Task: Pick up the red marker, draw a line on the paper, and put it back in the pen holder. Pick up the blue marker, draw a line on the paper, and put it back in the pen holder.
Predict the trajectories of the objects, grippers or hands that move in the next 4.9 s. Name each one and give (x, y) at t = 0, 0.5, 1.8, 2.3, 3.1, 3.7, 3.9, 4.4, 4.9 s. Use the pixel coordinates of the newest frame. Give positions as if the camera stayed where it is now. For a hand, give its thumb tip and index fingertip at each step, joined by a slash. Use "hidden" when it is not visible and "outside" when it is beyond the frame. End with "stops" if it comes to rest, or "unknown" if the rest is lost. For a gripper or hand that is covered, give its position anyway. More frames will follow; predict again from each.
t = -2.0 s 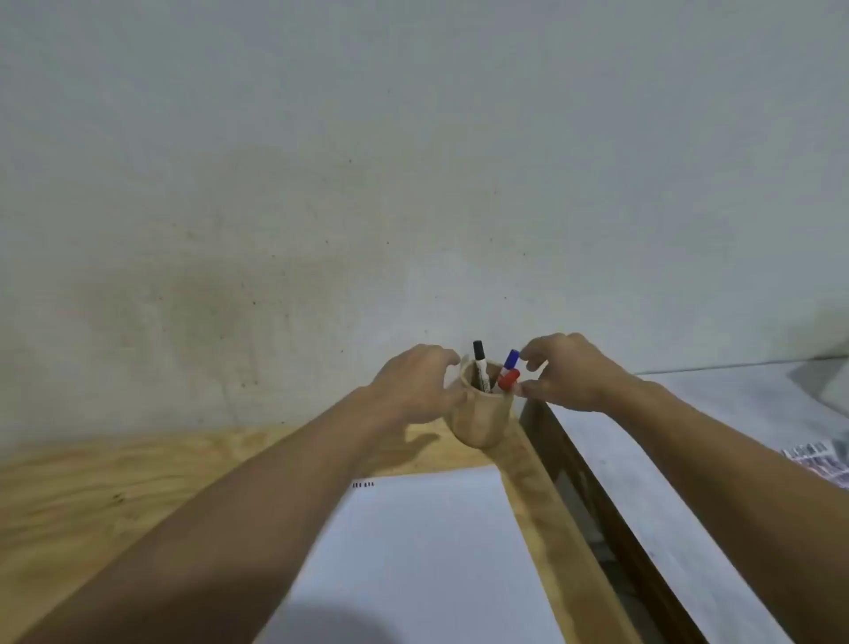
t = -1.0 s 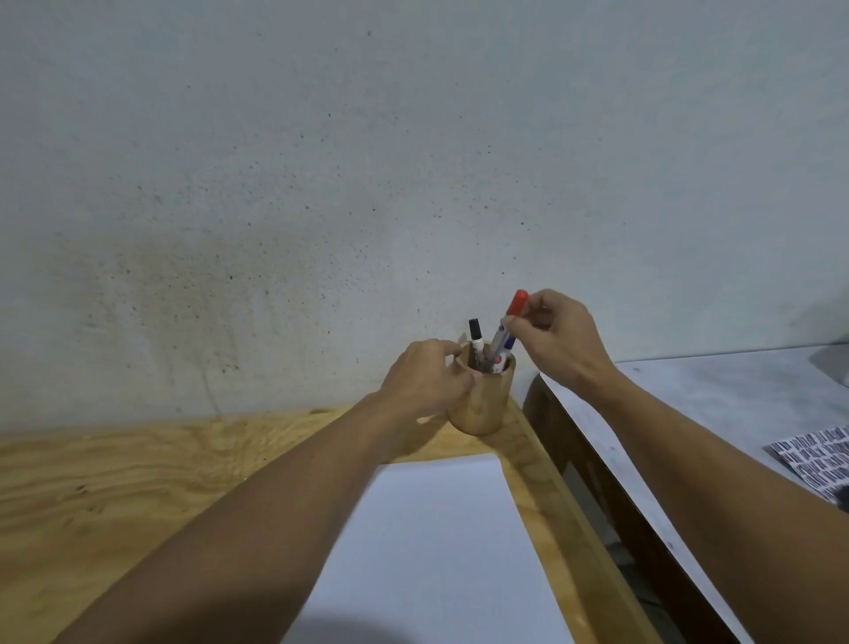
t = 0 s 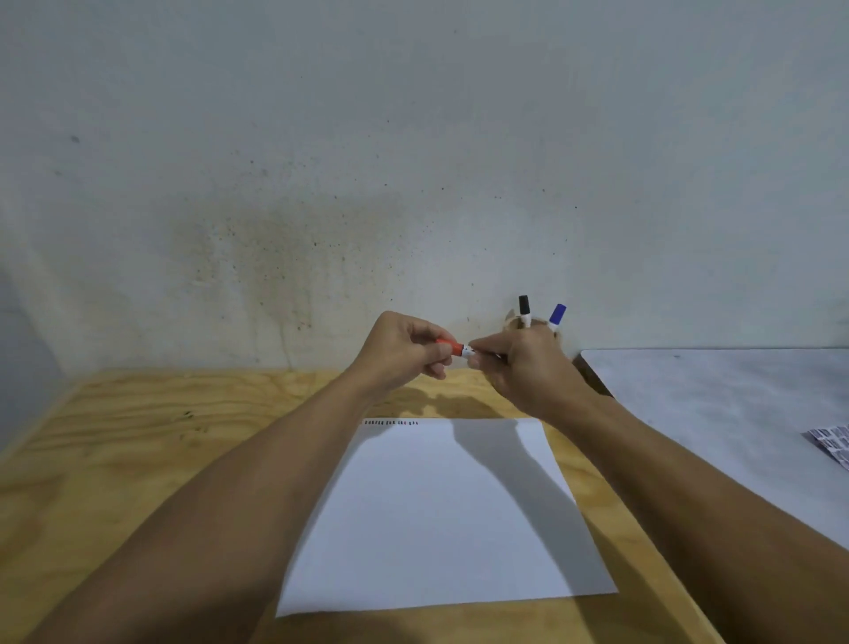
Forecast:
red marker: (468, 352) (483, 366) (466, 397) (480, 385) (489, 367) (563, 281) (570, 322) (542, 327) (544, 334)
red marker cap: (451, 348) (386, 390) (390, 418) (395, 406) (433, 385) (490, 349) (508, 338) (548, 313) (549, 328)
left hand: (448, 349)/(453, 348) (390, 396)/(389, 394) (396, 423)/(400, 409) (397, 419)/(397, 405) (427, 391)/(432, 385) (496, 359)/(489, 326) (500, 359)/(509, 331) (502, 373)/(518, 340) (499, 377)/(517, 340)
right hand: (472, 352)/(480, 368) (476, 370)/(458, 353) (430, 414)/(435, 415) (442, 394)/(450, 396) (452, 371)/(455, 376) (571, 294)/(564, 306) (576, 302)/(586, 301) (526, 317)/(546, 317) (547, 320)/(538, 311)

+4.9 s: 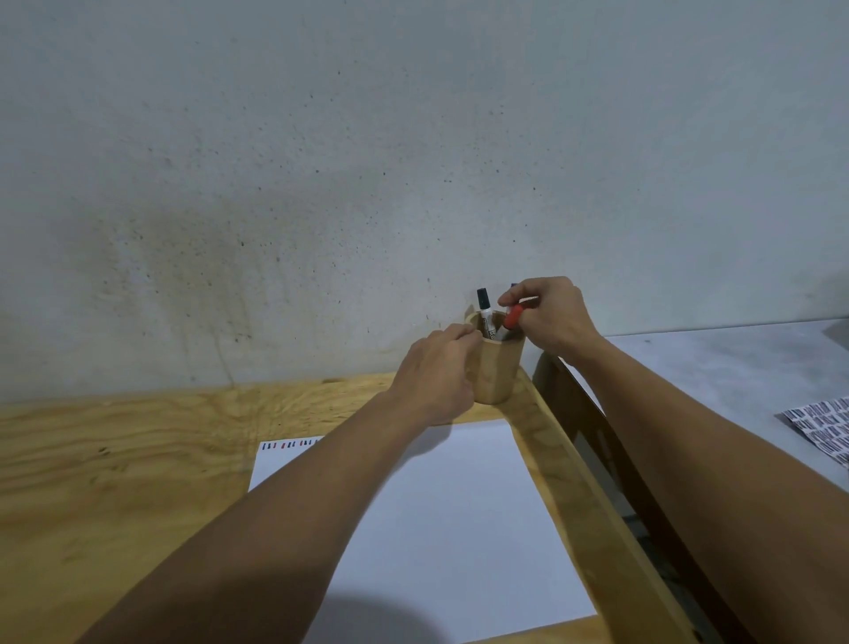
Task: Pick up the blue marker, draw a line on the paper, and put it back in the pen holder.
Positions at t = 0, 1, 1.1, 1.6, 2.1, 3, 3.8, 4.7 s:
blue marker: hidden (431, 306) (423, 317) (445, 394) (449, 379) (433, 404) (446, 396) (459, 352)
blue marker cap: hidden (416, 302) (407, 313) (349, 394) (355, 406) (353, 409) (356, 403) (396, 368)
left hand: (461, 381)/(479, 338) (409, 292)/(413, 293) (400, 301)/(401, 307) (354, 410)/(352, 397) (364, 430)/(355, 409) (366, 462)/(354, 448) (364, 412)/(355, 382) (389, 366)/(392, 370)
right hand: (511, 314)/(501, 304) (427, 305)/(431, 314) (419, 316)/(429, 334) (431, 379)/(407, 366) (412, 397)/(412, 403) (395, 429)/(402, 424) (402, 410)/(412, 408) (427, 353)/(432, 354)

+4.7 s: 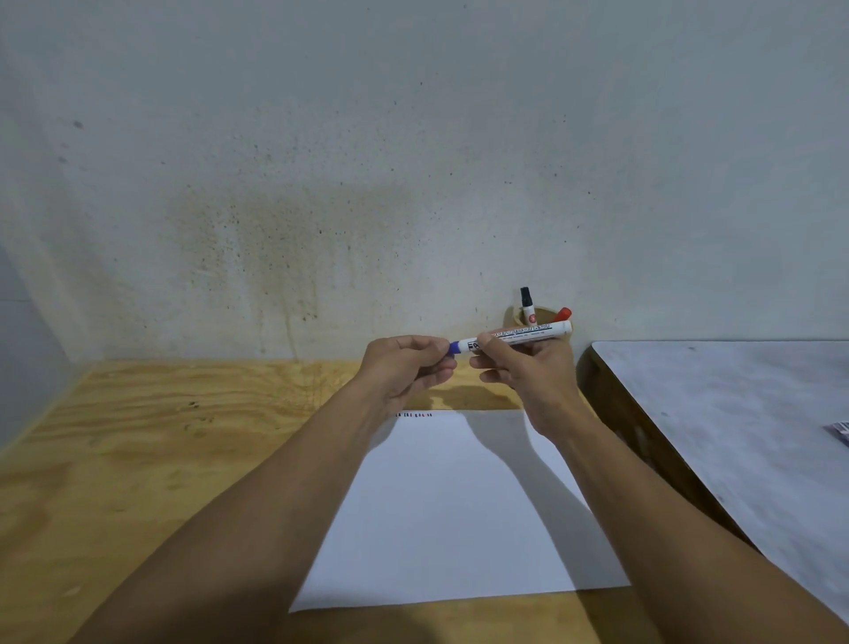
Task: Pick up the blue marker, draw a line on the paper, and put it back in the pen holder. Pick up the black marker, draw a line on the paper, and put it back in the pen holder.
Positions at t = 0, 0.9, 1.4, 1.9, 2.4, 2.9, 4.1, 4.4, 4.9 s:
blue marker: (513, 337) (576, 295) (573, 299) (571, 304) stops
black marker: (529, 309) (529, 309) (529, 309) (528, 307) (575, 236) (513, 301) (506, 339) (498, 363) (484, 380)
blue marker cap: (454, 348) hidden hidden hidden (570, 306) stops
black marker cap: (525, 296) (525, 296) (525, 296) (527, 292) (549, 185) (493, 296) (408, 376) (413, 381) (411, 383)
left hand: (446, 347)/(448, 351) (512, 356)/(529, 328) (499, 361)/(530, 324) (495, 366)/(529, 320) (509, 307)/(502, 271) (486, 298)/(494, 292) (399, 380)/(408, 370) (414, 387)/(407, 358) (421, 438)/(417, 418)
right hand: (483, 336)/(486, 339) (587, 279)/(598, 274) (559, 298)/(549, 303) (522, 307)/(528, 304) (557, 202)/(543, 185) (511, 304)/(512, 300) (472, 345)/(462, 355) (458, 383)/(464, 383) (445, 402)/(453, 402)

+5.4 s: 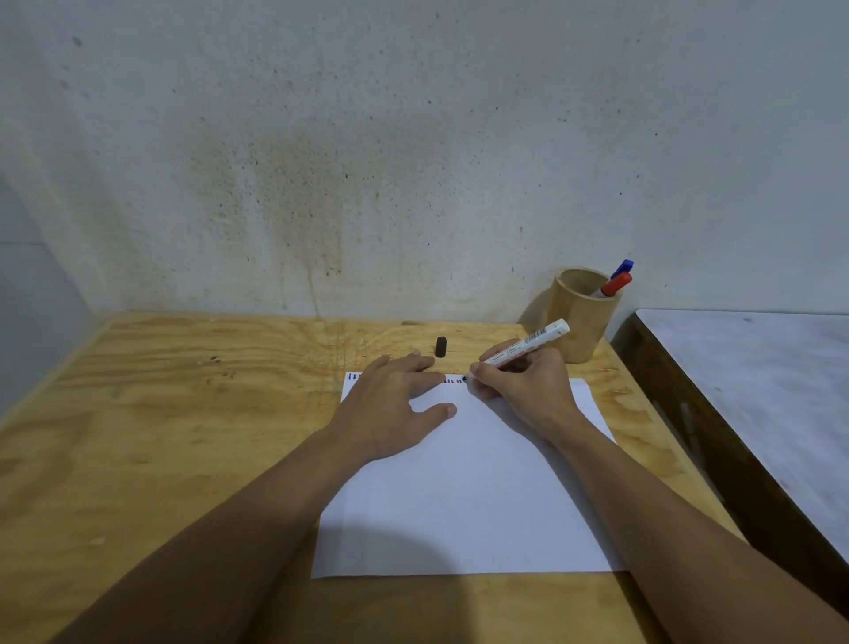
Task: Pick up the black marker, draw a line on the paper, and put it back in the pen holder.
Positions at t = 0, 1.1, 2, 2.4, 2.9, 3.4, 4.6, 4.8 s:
black marker: (520, 349) (537, 340) (565, 277) (594, 255) (662, 173) (617, 261) (603, 270) (603, 270)
black marker cap: (440, 347) hidden (493, 294) (519, 271) (658, 247) hidden (630, 248) (630, 248)
left hand: (450, 405)/(447, 373) (451, 352)/(448, 344) (484, 295)/(485, 301) (507, 272)/(508, 278) (548, 291)/(527, 269) (551, 339)/(572, 278) (522, 354)/(537, 297) (536, 355)/(562, 291)
right hand: (476, 366)/(481, 366) (497, 346)/(502, 347) (527, 263)/(530, 277) (549, 244)/(544, 260) (645, 214)/(635, 216) (622, 235)/(626, 221) (623, 271)/(633, 257) (615, 267)/(613, 248)

